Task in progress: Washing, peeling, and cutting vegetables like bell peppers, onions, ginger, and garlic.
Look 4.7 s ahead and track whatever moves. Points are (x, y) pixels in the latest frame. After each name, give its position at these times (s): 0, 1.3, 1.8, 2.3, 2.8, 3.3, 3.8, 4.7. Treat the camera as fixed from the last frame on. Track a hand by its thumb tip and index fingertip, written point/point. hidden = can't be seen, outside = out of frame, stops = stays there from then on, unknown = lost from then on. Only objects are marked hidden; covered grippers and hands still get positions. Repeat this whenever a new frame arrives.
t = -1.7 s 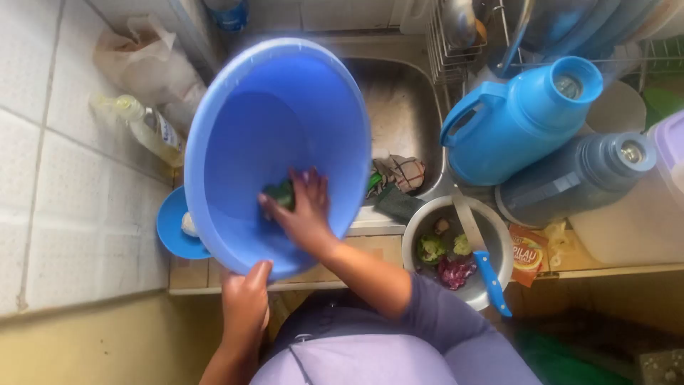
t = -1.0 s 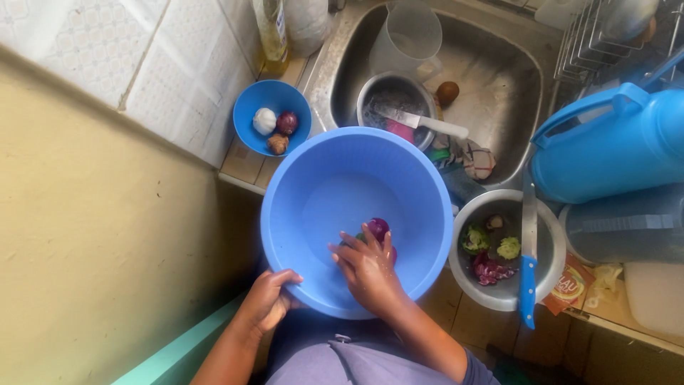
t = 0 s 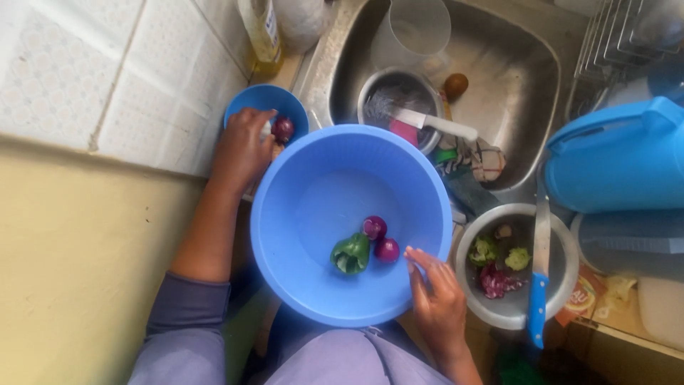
unpeeled red onion: (282, 128) (460, 86) hidden hidden hidden hidden hidden hidden
white garlic bulb: (265, 128) (265, 128) (265, 128) (288, 131) (342, 170) (370, 238) (383, 255) (470, 317)
left hand: (272, 139)/(273, 111) (290, 150)/(281, 128) (263, 163)/(259, 144) (290, 143)/(286, 115) (335, 156)/(337, 161) (357, 222)/(366, 230) (367, 239)/(377, 238) (474, 286)/(464, 286)
right hand: (410, 267)/(411, 251) (458, 84)/(479, 69) unknown

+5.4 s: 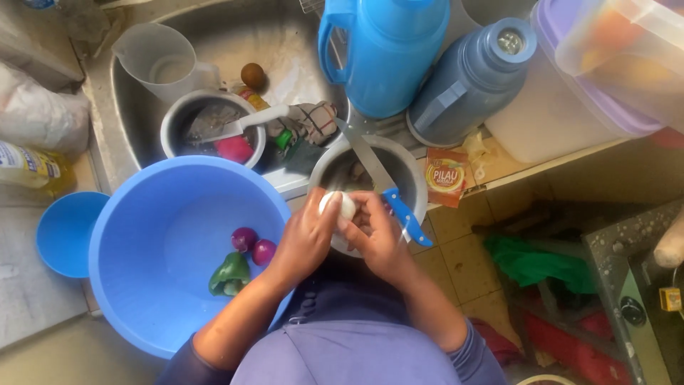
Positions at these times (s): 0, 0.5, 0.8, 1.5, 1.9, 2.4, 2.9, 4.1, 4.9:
white garlic bulb: (338, 206) (349, 209) (352, 210) (356, 211) (363, 218) (345, 217) (358, 214) (350, 215) (364, 217)
left hand: (338, 207)/(339, 192) (352, 212)/(341, 195) (358, 221)/(363, 199) (360, 205)/(355, 203) (349, 197)/(359, 220) (321, 200)/(346, 216) (353, 207)/(353, 213) (325, 207)/(347, 205) (356, 207)/(355, 208)
right hand: (342, 221)/(346, 197) (362, 212)/(348, 207) (363, 216)/(353, 212) (373, 224)/(373, 214) (377, 230)/(378, 226) (374, 223)/(370, 215) (366, 217)/(357, 216) (379, 216)/(367, 204) (371, 222)/(354, 221)

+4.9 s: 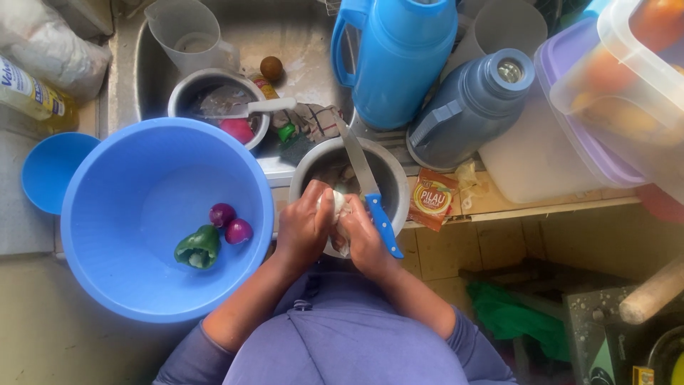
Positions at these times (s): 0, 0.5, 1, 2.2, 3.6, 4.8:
white garlic bulb: (335, 203) (332, 202) (329, 202) (318, 195) (294, 184) (301, 195)
left hand: (328, 193)/(329, 195) (318, 183)/(325, 193) (314, 181)/(325, 193) (295, 176)/(322, 185) (267, 165)/(295, 172) (282, 172)/(311, 181)
right hand: (342, 212)/(327, 209) (338, 218)/(340, 205) (334, 213)/(337, 203) (371, 201)/(353, 191) (341, 219)/(342, 211) (370, 182)/(343, 194)

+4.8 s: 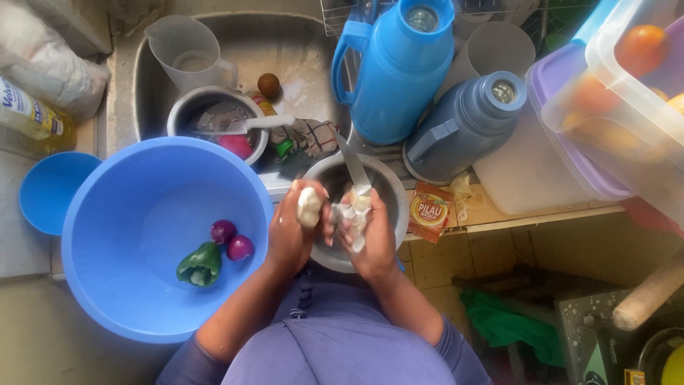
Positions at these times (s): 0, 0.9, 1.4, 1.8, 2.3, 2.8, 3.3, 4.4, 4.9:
white garlic bulb: (309, 205) (316, 206) (332, 204) (345, 202) hidden hidden hidden (322, 210) (325, 213)
left hand: (290, 182)/(319, 191) (331, 199)/(324, 193) (355, 222)/(350, 217) (355, 212)/(349, 213) (338, 190)/(324, 194) (345, 193)/(329, 191) (374, 226)/(364, 202) (338, 186)/(348, 188) (338, 187)/(349, 184)
right hand: (374, 191)/(349, 203) (376, 199)/(352, 189) (365, 205)/(364, 204) (382, 195)/(369, 196) (380, 203)/(358, 179) (397, 202)/(381, 170) (403, 193)/(376, 171) (355, 199)/(365, 172) (374, 192)/(365, 178)

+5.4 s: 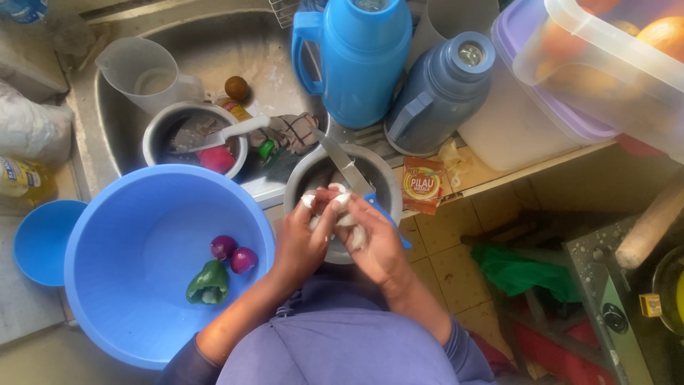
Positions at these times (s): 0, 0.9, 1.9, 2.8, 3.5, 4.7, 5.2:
large blue plastic basin: (170, 266) (170, 266) (170, 266) (170, 266) (170, 266) (217, 341) (222, 275)
white garlic bulb: (347, 222) (338, 230) (277, 263) (199, 206) hidden hidden hidden
garlic clove: hidden hidden (152, 266) (34, 283) stops
left hand: (338, 207)/(336, 197) (329, 229)/(326, 221) (233, 264)/(231, 252) (175, 238)/(195, 212) (142, 281)/(147, 299) outside (177, 349)/(142, 336)
right hand: (363, 198)/(335, 187) (352, 215)/(338, 207) (273, 233)/(250, 241) (205, 220)/(191, 194) unknown

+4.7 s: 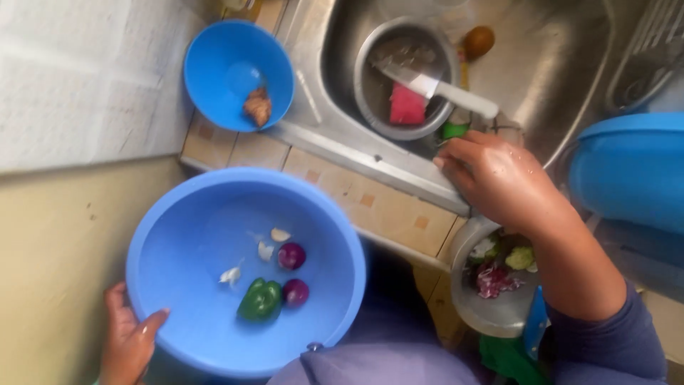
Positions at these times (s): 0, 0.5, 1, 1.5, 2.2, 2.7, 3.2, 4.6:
large blue plastic basin: (246, 273) (306, 242) (319, 229) (308, 235) (309, 259) stops
piece of ginger root: (258, 106) (245, 114) (248, 92) (382, 254) (446, 318) (456, 337) (440, 322) (463, 346)
blue-handled knife: (538, 310) (538, 310) (538, 310) (538, 310) (523, 333) outside outside outside
left hand: (163, 312)/(134, 282) (222, 273)/(202, 237) (232, 253)/(213, 217) (259, 227)/(221, 194) (481, 362)/(483, 339) (509, 355)/(508, 374) (482, 328)/(491, 337) (494, 356)/(520, 381)
right hand: (436, 172)/(442, 159) (239, 118)/(256, 105) (227, 99)/(244, 81) (414, 306)/(402, 255) (514, 357)/(551, 337) outside outside outside

